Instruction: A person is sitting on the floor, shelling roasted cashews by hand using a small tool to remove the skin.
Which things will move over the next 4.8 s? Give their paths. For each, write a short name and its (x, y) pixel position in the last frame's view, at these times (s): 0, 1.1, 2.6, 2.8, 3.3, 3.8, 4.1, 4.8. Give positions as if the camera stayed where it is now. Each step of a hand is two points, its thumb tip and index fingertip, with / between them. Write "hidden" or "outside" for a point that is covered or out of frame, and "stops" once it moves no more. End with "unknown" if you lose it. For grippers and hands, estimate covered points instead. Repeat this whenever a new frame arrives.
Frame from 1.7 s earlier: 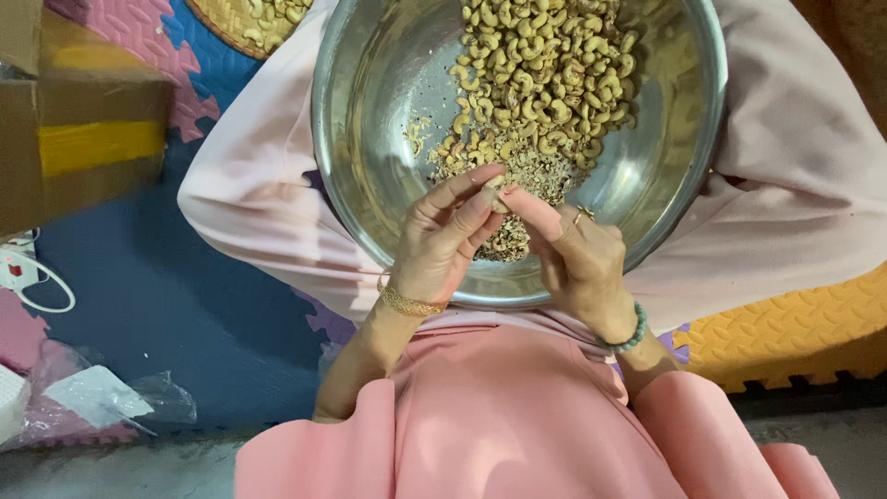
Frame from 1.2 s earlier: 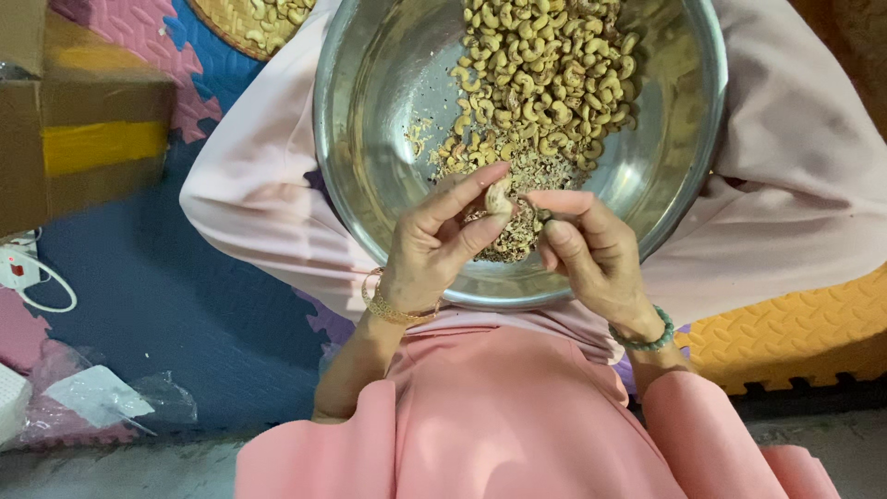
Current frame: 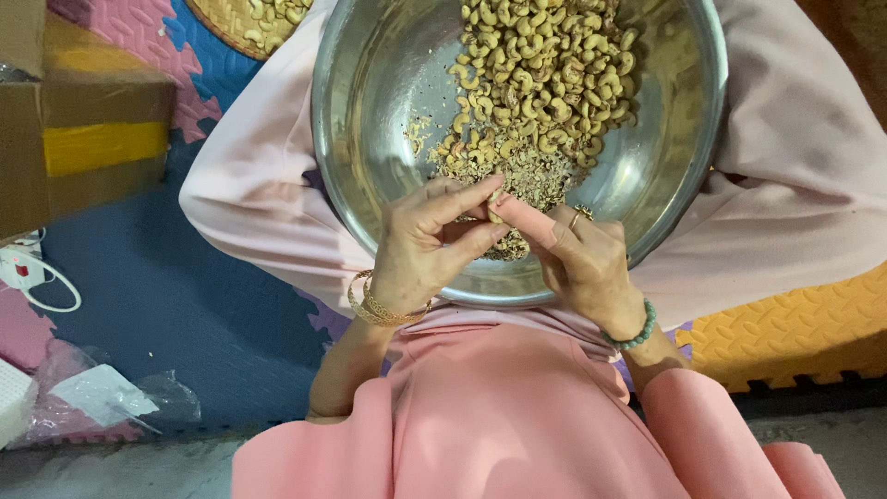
small peeling knife: hidden hidden (507, 231) (507, 231) (514, 227) (510, 228) (508, 228) (525, 220)
left hand: (500, 232)/(496, 175) (499, 228)/(498, 181) (480, 224)/(477, 182) (481, 221)/(478, 184) (485, 229)/(477, 193) (484, 224)/(477, 189) (486, 228)/(474, 196) (490, 228)/(478, 195)
right hand: (532, 228)/(506, 204) (529, 227)/(505, 199) (521, 244)/(501, 225) (521, 243)/(505, 232) (528, 231)/(503, 197) (525, 239)/(503, 205) (523, 236)/(497, 218) (543, 232)/(517, 197)

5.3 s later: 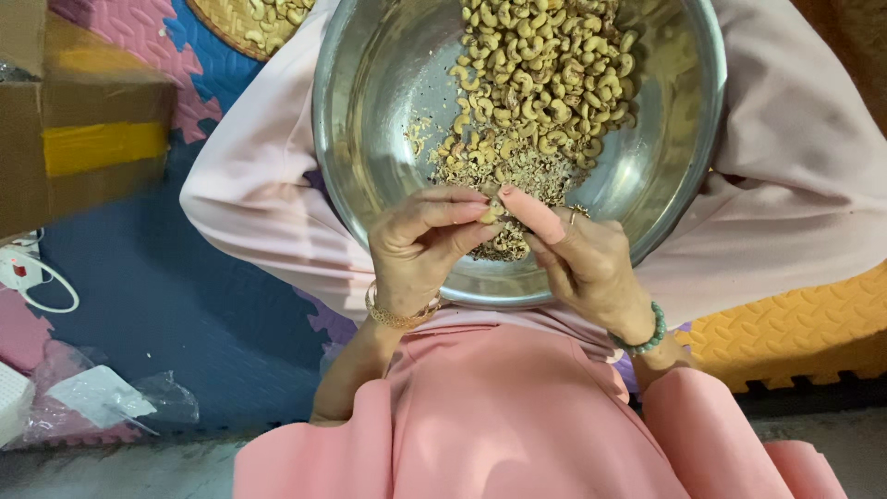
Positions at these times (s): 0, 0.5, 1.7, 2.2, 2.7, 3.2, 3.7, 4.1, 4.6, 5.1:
left hand: (495, 232)/(483, 211) (494, 233)/(482, 220) (495, 235)/(486, 220) (497, 241)/(488, 226) (485, 234)/(478, 214) (489, 220)/(476, 186) (491, 227)/(474, 203) (489, 224)/(473, 202) (489, 222)/(471, 198) (479, 218)/(468, 194)
right hand: (528, 233)/(513, 195) (530, 231)/(506, 191) (537, 241)/(514, 200) (545, 238)/(522, 195) (552, 237)/(522, 211) (527, 236)/(511, 207) (527, 231)/(510, 190) (527, 230)/(511, 185) (524, 227)/(507, 187) (520, 224)/(498, 186)

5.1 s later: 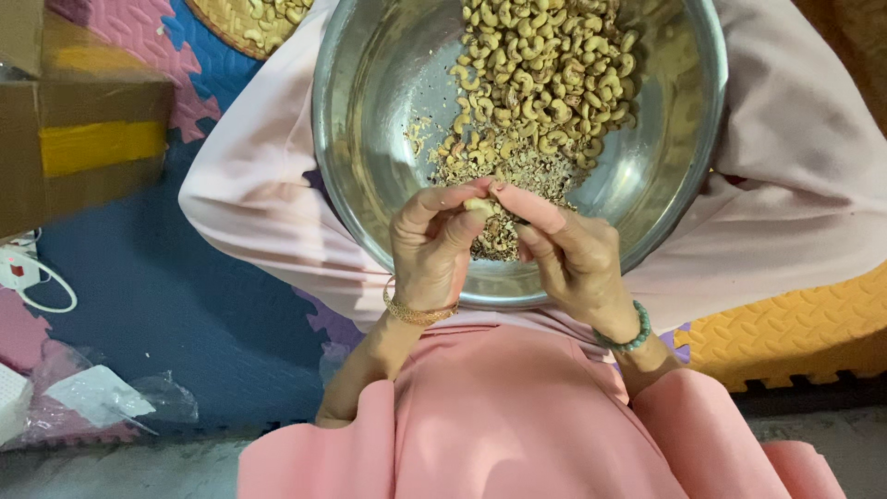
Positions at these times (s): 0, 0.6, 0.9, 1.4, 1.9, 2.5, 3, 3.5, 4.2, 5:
pale cashew nut: (480, 205) (480, 205) (480, 195) (486, 194) (489, 197) (496, 211) (493, 214) (491, 203) (489, 188) (488, 189)
small peeling knife: (513, 215) (516, 210) (536, 197) (510, 207) (515, 207) (524, 214) (525, 217) (521, 209) (522, 207) (515, 207)
left hand: (479, 218)/(468, 195) (474, 214)/(471, 190) (467, 200)/(471, 174) (473, 201)/(472, 180) (480, 207)/(480, 170) (481, 216)/(492, 180) (479, 222)/(484, 192) (471, 205)/(488, 174) (473, 201)/(468, 164) (477, 204)/(472, 175)
right hand: (521, 225)/(499, 186) (527, 217)/(505, 179) (551, 204)/(519, 176) (518, 221)/(506, 174) (525, 219)/(509, 179) (531, 223)/(512, 188) (538, 228)/(517, 185) (536, 221)/(512, 182) (536, 224)/(522, 178) (519, 215)/(512, 170)

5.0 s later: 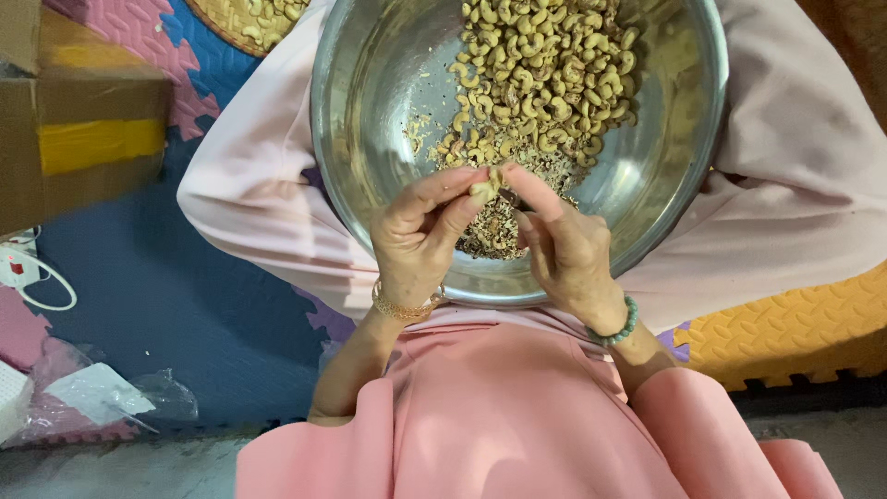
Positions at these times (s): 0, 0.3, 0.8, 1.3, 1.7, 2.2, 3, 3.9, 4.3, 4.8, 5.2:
pale cashew nut: (486, 187) (489, 196) (488, 191) (474, 206) (490, 185) (487, 177) (492, 177) stops
small peeling knife: (514, 205) (514, 201) (525, 209) (554, 217) (518, 228) (523, 217) (515, 208) (542, 203) (523, 201) stops
left hand: (476, 202)/(471, 174) (478, 204)/(474, 174) (475, 199)/(479, 182) (462, 204)/(464, 169) (476, 199)/(481, 170) (478, 191)/(480, 167) (484, 189)/(489, 165) (467, 191)/(480, 160) (473, 186)/(488, 155) (476, 192)/(489, 158) (475, 196)/(487, 166)
right hand: (518, 214)/(511, 169) (530, 204)/(509, 170) (542, 224)/(517, 185) (557, 234)/(546, 186) (527, 243)/(509, 199) (537, 231)/(514, 193) (530, 221)/(509, 185) (555, 215)/(533, 173) (533, 217)/(518, 173) stops

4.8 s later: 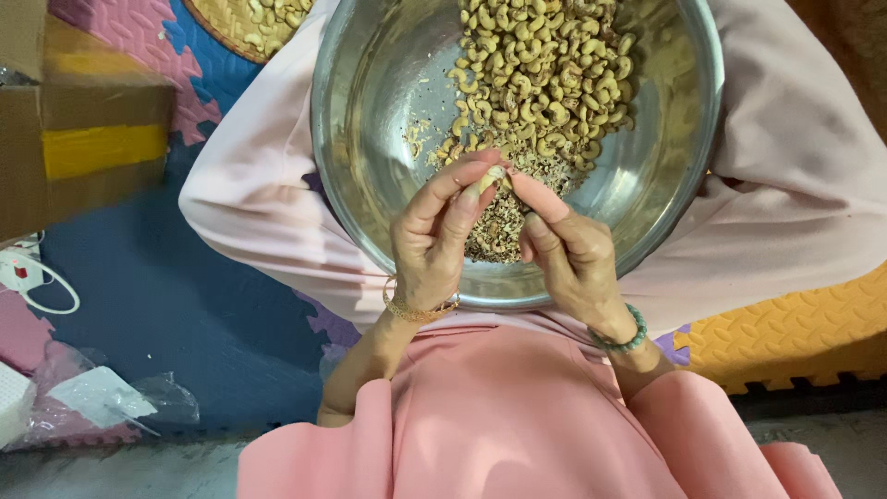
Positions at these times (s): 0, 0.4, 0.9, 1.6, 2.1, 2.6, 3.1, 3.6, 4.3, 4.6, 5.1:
pale cashew nut: (492, 176) (491, 179) (493, 181) (495, 181) (493, 193) (499, 205) (499, 186) (495, 178) (495, 184) (500, 190) (493, 195)
left hand: (473, 196)/(486, 163) (472, 200)/(484, 170) (471, 202)/(484, 171) (469, 193)/(484, 159) (477, 183)/(498, 160) (486, 187)/(504, 173) (485, 186)/(490, 160) (489, 189)/(489, 162) (487, 196)/(484, 177) (491, 197)/(489, 174) (485, 192)/(484, 168)

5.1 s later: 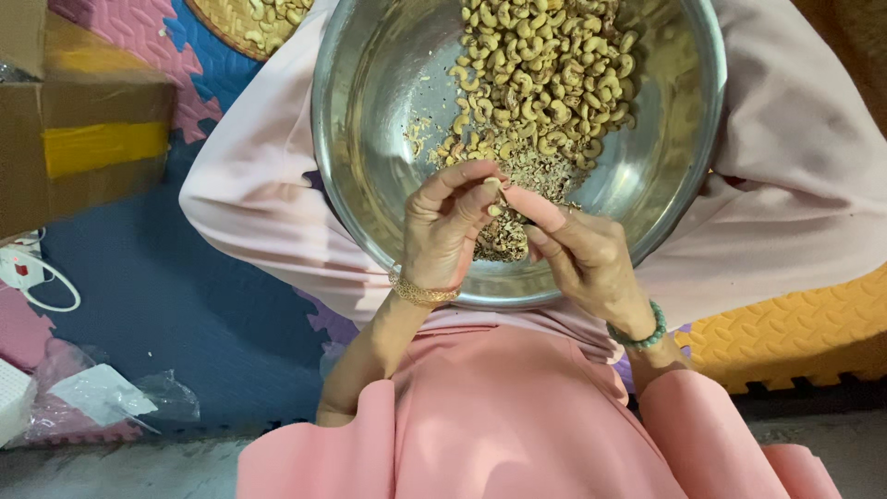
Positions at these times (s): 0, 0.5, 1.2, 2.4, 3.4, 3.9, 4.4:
pale cashew nut: (493, 194) (495, 203) (495, 185) (487, 176) (486, 178) (484, 177) (486, 195)
small peeling knife: (520, 218) (517, 211) (516, 216) (512, 210) (509, 206) (507, 201) (510, 210)
right hand: (533, 227)/(512, 192) (530, 222)/(511, 182) (525, 228)/(507, 186) (520, 226)/(508, 185) (522, 218)/(510, 182) (518, 213)/(503, 177) (519, 218)/(502, 182)

